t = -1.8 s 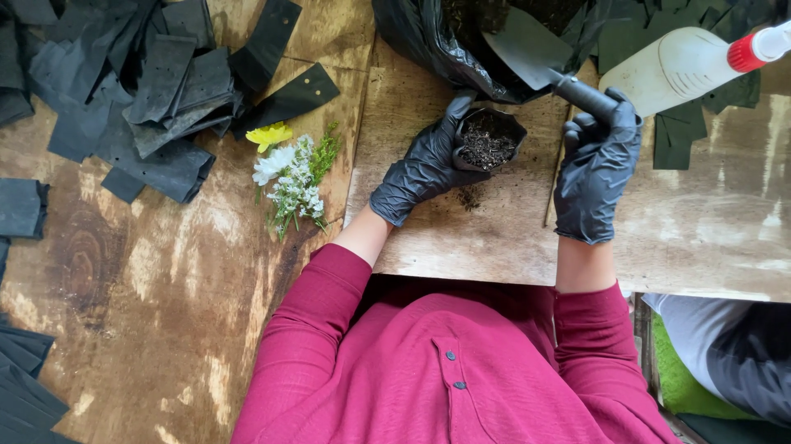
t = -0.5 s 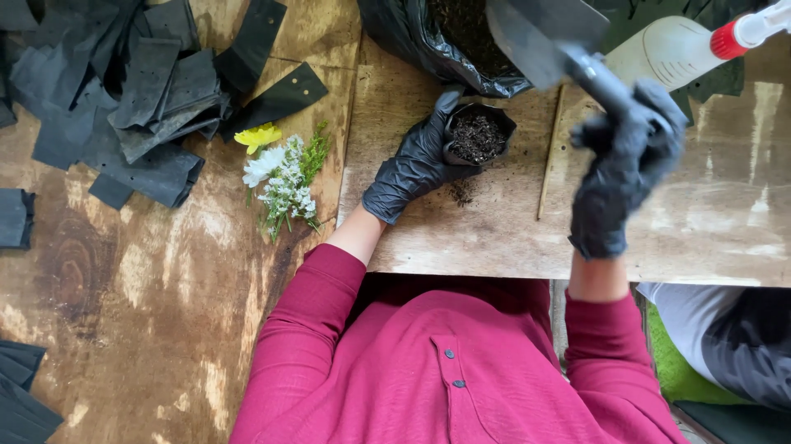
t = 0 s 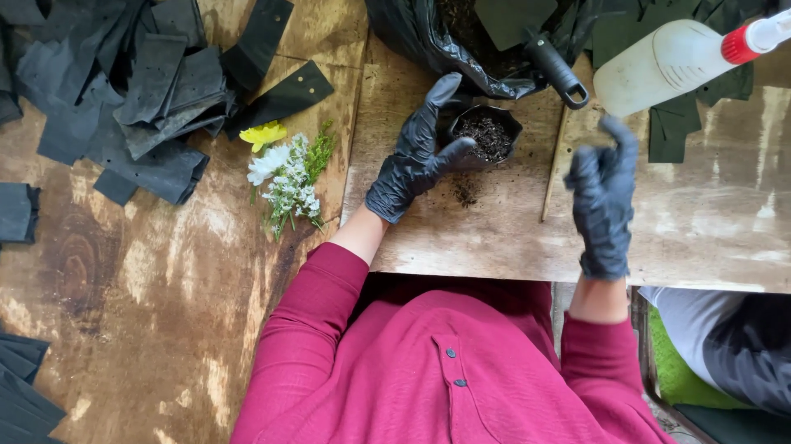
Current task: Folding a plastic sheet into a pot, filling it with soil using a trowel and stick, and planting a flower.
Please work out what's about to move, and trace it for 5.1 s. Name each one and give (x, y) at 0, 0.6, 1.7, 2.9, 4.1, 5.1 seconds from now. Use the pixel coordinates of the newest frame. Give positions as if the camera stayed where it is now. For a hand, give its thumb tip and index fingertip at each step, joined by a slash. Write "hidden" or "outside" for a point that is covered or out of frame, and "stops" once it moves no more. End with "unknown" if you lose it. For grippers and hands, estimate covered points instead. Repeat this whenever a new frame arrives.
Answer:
small black plastic pot of soil: (483, 137) (488, 140) (498, 146) (475, 143) (476, 134) (472, 144)
thin wooden stick: (554, 155) (587, 197) (678, 230) (675, 207) (569, 179) (530, 129)
left hand: (473, 139)/(456, 79) (467, 159)/(468, 149) (472, 162)/(473, 158) (439, 140)/(444, 140) (435, 116)/(448, 89) (488, 163)/(489, 157)
right hand: (583, 149)/(601, 121) (661, 211)/(677, 205) (679, 167)/(738, 144) (702, 194)/(723, 199) (557, 183)/(556, 179) (494, 138)/(489, 107)

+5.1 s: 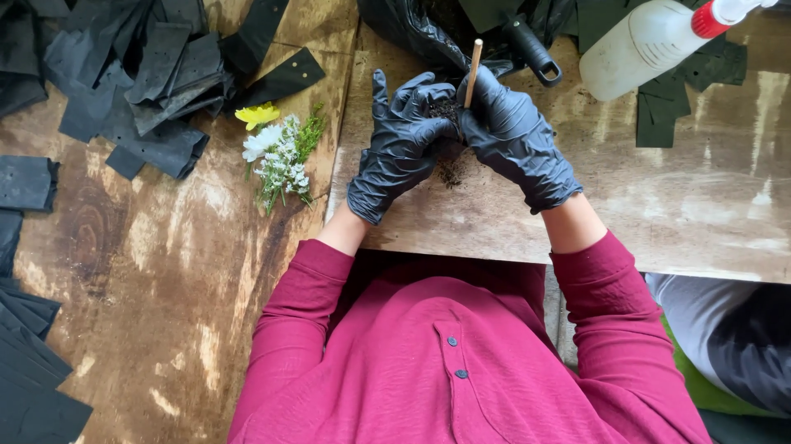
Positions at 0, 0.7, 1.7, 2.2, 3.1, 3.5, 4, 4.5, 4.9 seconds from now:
thin wooden stick: (471, 84) (486, 89) (535, 96) (580, 185) (511, 198) (514, 198) (508, 198) (529, 195) (582, 169)
left hand: (463, 139)/(463, 132) (437, 136)/(452, 137) (447, 129)/(444, 129) (462, 131)/(453, 94) (460, 169)/(441, 99) (461, 168)/(440, 96) (467, 167)/(446, 85) (477, 160)/(450, 80) (440, 110)/(425, 67)
right hand: (466, 113)/(460, 82) (478, 101)/(476, 90) (510, 92)/(522, 89) (566, 167)/(581, 180) (507, 177)/(513, 197) (512, 181)/(518, 201) (500, 179)/(510, 196) (522, 179)/(536, 192) (585, 152)/(593, 157)

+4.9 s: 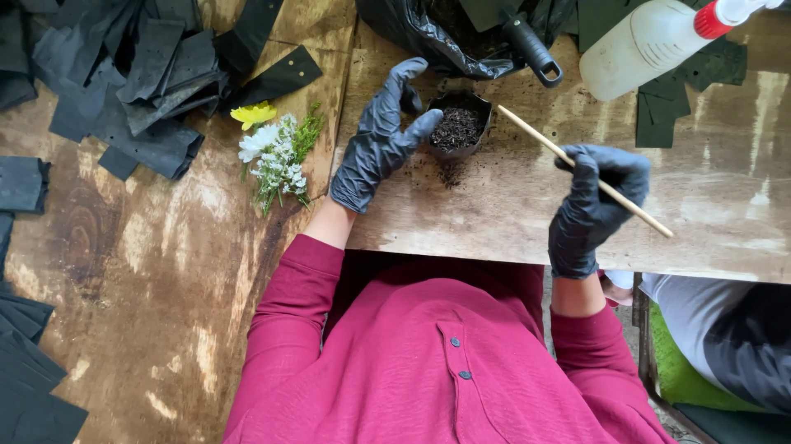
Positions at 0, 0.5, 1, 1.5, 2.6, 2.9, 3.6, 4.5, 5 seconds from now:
small black plastic pot of soil: (457, 126) (452, 134) (448, 140) (460, 140) (453, 137) (460, 141) (462, 131) (462, 129) (460, 125)
thin wooden stick: (583, 170) (580, 157) (593, 171) (581, 175) (462, 87) (528, 107) (635, 179) (535, 148) (535, 148)
left hand: (439, 110)/(424, 66) (423, 103)/(438, 100) (427, 106)/(421, 137) (464, 175)/(465, 103) (441, 106)/(432, 110) (454, 138)/(451, 86) (467, 163)/(459, 93) (474, 167)/(462, 84) (466, 169)/(446, 74)
right hand: (586, 153)/(594, 159) (580, 142)/(604, 145) (605, 160)/(602, 161) (591, 161)/(596, 164) (444, 92)/(447, 93) (496, 102)/(496, 104) (627, 182)/(620, 182) (476, 147)/(484, 97) (460, 127)/(470, 83)

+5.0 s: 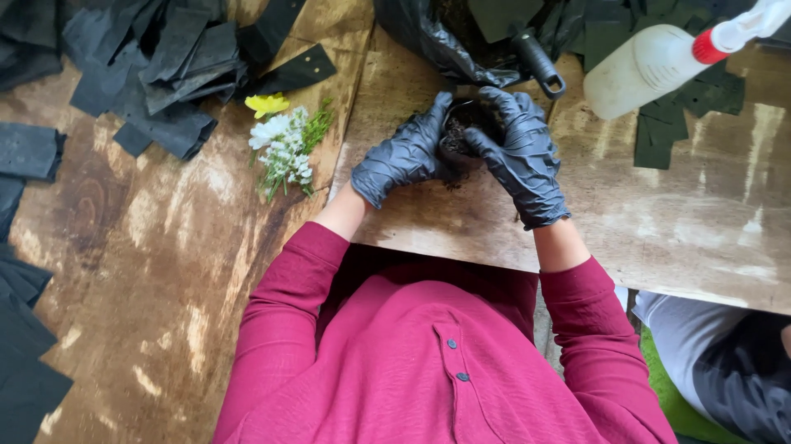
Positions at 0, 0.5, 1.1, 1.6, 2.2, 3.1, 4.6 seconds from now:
white daisy sprig with yellow centers: (285, 159) (285, 159) (285, 159) (287, 134) (420, 141) (490, 160) (483, 124)
left hand: (470, 175)/(457, 83) (267, 116)/(248, 104) (286, 179)/(267, 150) (304, 125)/(280, 86) (423, 189)/(425, 169) (457, 178)/(462, 171) (437, 151)/(446, 144)
right hand: (467, 132)/(480, 91) (537, 169)/(539, 157) (548, 193)/(549, 183) (529, 200)/(528, 189) (416, 178)/(414, 171) (473, 169)/(486, 151) (480, 119)/(491, 113)

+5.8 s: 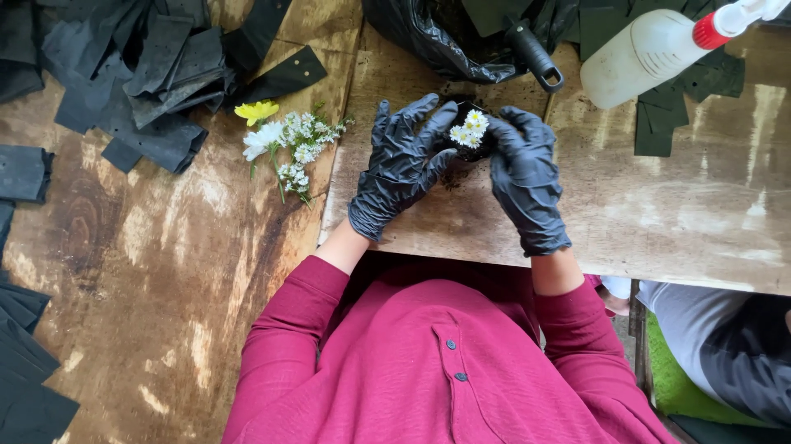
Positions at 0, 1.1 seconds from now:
left hand: (456, 150)/(457, 108) (455, 167)/(454, 109)
right hand: (502, 151)/(488, 119) (461, 174)/(495, 119)

